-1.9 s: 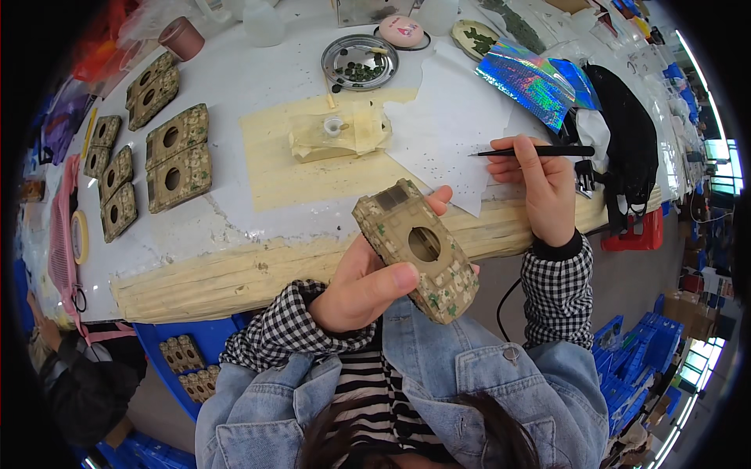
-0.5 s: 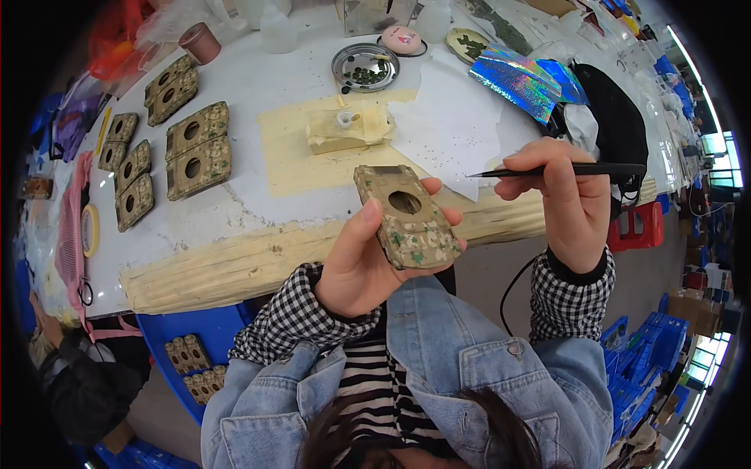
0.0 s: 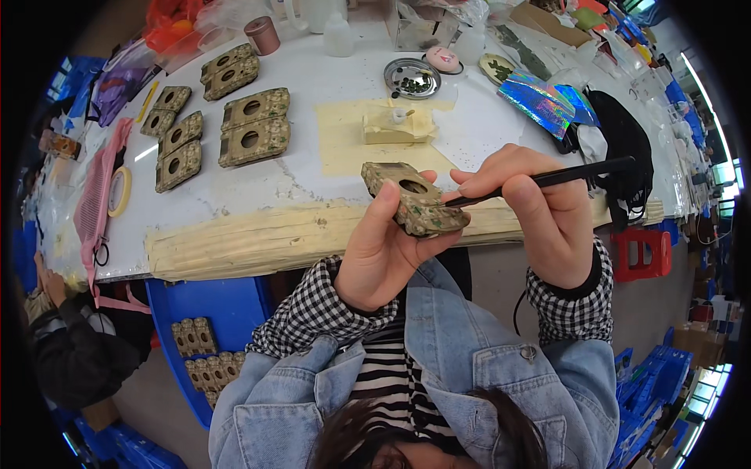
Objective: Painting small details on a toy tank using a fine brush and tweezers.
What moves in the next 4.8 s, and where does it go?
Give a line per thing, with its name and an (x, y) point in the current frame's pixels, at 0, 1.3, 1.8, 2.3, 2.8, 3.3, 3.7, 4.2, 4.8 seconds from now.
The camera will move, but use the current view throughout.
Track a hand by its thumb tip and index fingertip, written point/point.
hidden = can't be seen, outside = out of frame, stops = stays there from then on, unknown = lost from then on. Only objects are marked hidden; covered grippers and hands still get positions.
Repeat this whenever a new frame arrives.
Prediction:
camouflage toy tank hull: (414, 198) hidden (410, 200) (411, 200) (410, 201) (411, 200) (410, 200) (409, 200) (370, 192)
black tweezers: (542, 179) (533, 193) (533, 194) (532, 194) (531, 193) (529, 191) (528, 190) (526, 188) (504, 147)
right hand: (515, 179)/(473, 191) (486, 195)/(464, 196) (486, 195)/(464, 195) unknown

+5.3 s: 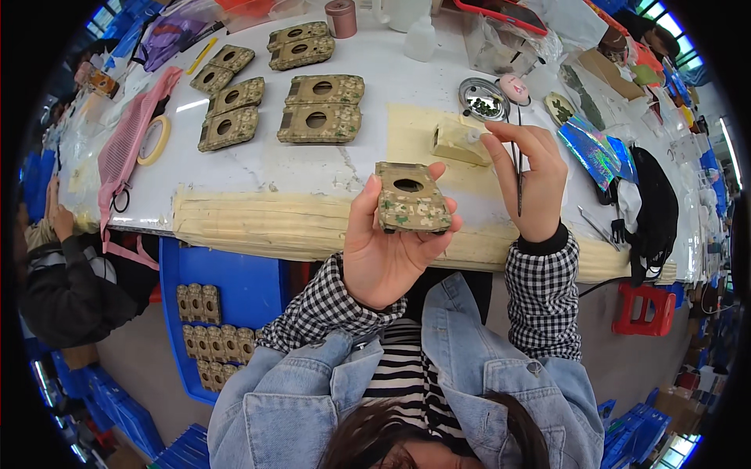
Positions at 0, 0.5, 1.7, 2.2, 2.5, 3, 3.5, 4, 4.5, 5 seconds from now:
camouflage toy tank hull: (411, 196) (413, 197) (396, 187) (402, 187) (402, 183) (402, 179) (404, 174) (403, 172) (420, 176) (419, 184)
black tweezers: (519, 162) (518, 162) (523, 156) (545, 172) (548, 172) (550, 174) (551, 173) (544, 163) (552, 159) (555, 167)
left hand: (368, 176)/(439, 167) (364, 177)/(439, 169) (353, 170)/(423, 157) (350, 171)/(422, 155) (347, 169)/(425, 151) (347, 165)/(426, 148) (349, 162)/(425, 145) (353, 160)/(426, 144) (374, 159)/(438, 145) (378, 164)/(438, 148)
right hand: (493, 140)/(499, 130) (495, 138)/(500, 131) (498, 128)/(505, 125) (526, 128)/(524, 127) (531, 125)/(528, 125) (535, 126)/(532, 125) (536, 125)/(534, 124) (530, 122)/(528, 122) (537, 119)/(534, 119) (540, 124)/(537, 124)

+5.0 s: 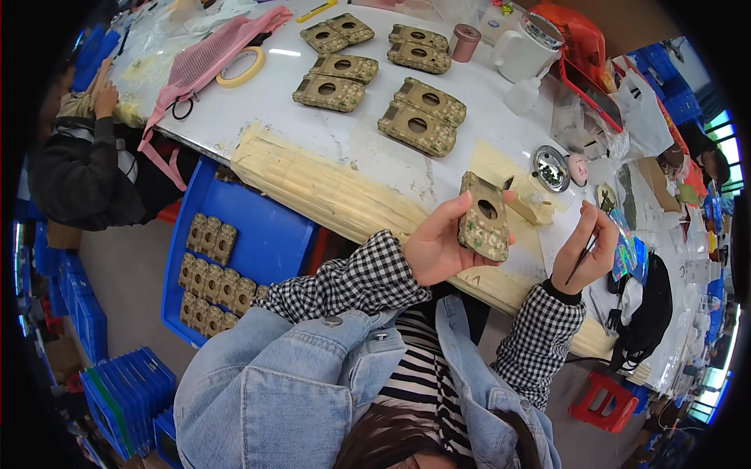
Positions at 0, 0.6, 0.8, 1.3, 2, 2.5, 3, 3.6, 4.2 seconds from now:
camouflage toy tank hull: (483, 217) (479, 229) (481, 228) (476, 230) (461, 205) (461, 203) (469, 200) (478, 204) (496, 208)
black tweezers: (588, 246) (590, 255) (590, 255) (593, 255) (574, 244) (568, 244) (561, 242) (567, 233) (560, 237)
left hand: (460, 187)/(507, 194) (457, 201)/(503, 202) (458, 198)/(505, 204) (450, 201)/(498, 205) (436, 172)/(489, 190) (432, 169)/(486, 186) (434, 167)/(494, 186) (450, 178)/(500, 193) (468, 181)/(518, 192)
right hand: (591, 208)/(588, 207) (591, 221)/(587, 219) (592, 219)/(589, 217) (592, 221)/(589, 217) (579, 209)/(574, 206) (568, 210)/(568, 204) (550, 206)/(558, 203) (558, 210)/(561, 203) (557, 209)/(558, 204)

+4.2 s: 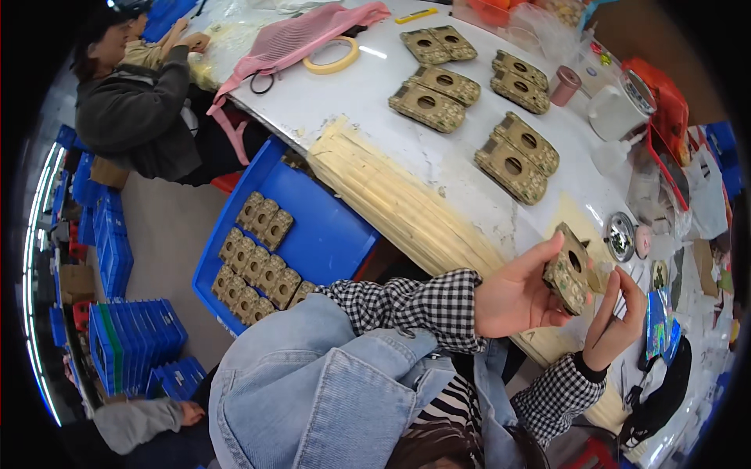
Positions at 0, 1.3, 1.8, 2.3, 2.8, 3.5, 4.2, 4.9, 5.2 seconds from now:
camouflage toy tank hull: (569, 269) (551, 254) (555, 257) (555, 256) (557, 259) stops
black tweezers: (615, 307) (620, 314) (620, 317) (621, 317) (622, 321) (620, 315) stops
left hand: (550, 236)/(591, 257) (540, 221)/(575, 252) stops

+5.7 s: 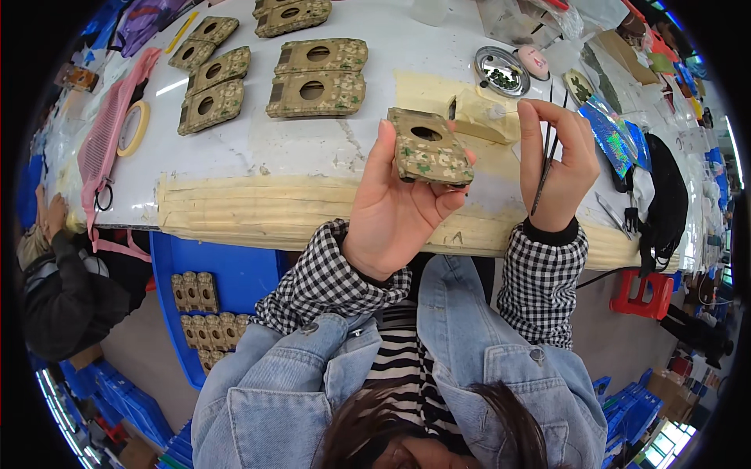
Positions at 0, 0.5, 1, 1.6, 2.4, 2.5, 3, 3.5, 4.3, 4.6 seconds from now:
camouflage toy tank hull: (429, 147) (431, 146) (432, 146) (433, 146) (431, 148) (430, 148) (415, 153) (504, 228) (528, 217) (526, 217)
black tweezers: (548, 152) (580, 181) (532, 168) (529, 167) (582, 166) (581, 163) (621, 187) (599, 221) (596, 205) (596, 203)
fine brush with short cream handle: (514, 113) (539, 119) (478, 133) (475, 134) (539, 114) (543, 108) (482, 101) stops
left hand: (375, 125)/(453, 124) (371, 124)/(454, 125) (375, 121)/(459, 128) (374, 122)/(456, 126) (374, 124)/(455, 127) (370, 123)/(456, 128) (365, 125)/(449, 129) (477, 199)/(525, 180) (517, 189)/(540, 178) (518, 186)/(540, 178)
right hand: (527, 107)/(533, 108) (557, 125)/(560, 118) (498, 123)/(489, 118) (491, 125)/(483, 118) (558, 109)/(548, 105) (557, 105)/(558, 104) (647, 192)/(615, 126) (580, 208)/(578, 192) (578, 187)/(564, 186) (577, 187)/(564, 185)

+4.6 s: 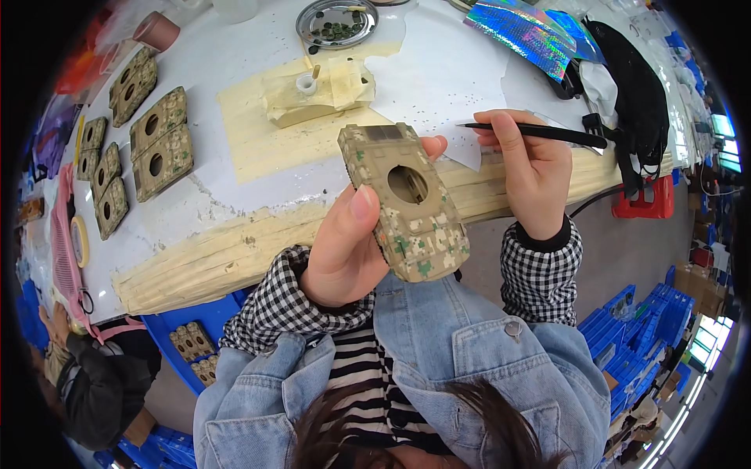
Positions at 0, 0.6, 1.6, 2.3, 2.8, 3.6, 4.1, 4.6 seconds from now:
camouflage toy tank hull: (404, 202) hidden hidden (401, 200) (383, 187) (364, 195) hidden hidden
black tweezers: (535, 130) (534, 130) (531, 129) (543, 129) (574, 174) (510, 214) (503, 222) hidden
right hand: (499, 118)/(484, 119) (498, 117)/(483, 118) (495, 117)/(480, 118) (510, 114)/(491, 112) (544, 161)/(489, 153) (410, 221)/(383, 202) (402, 232)/(381, 207) unknown

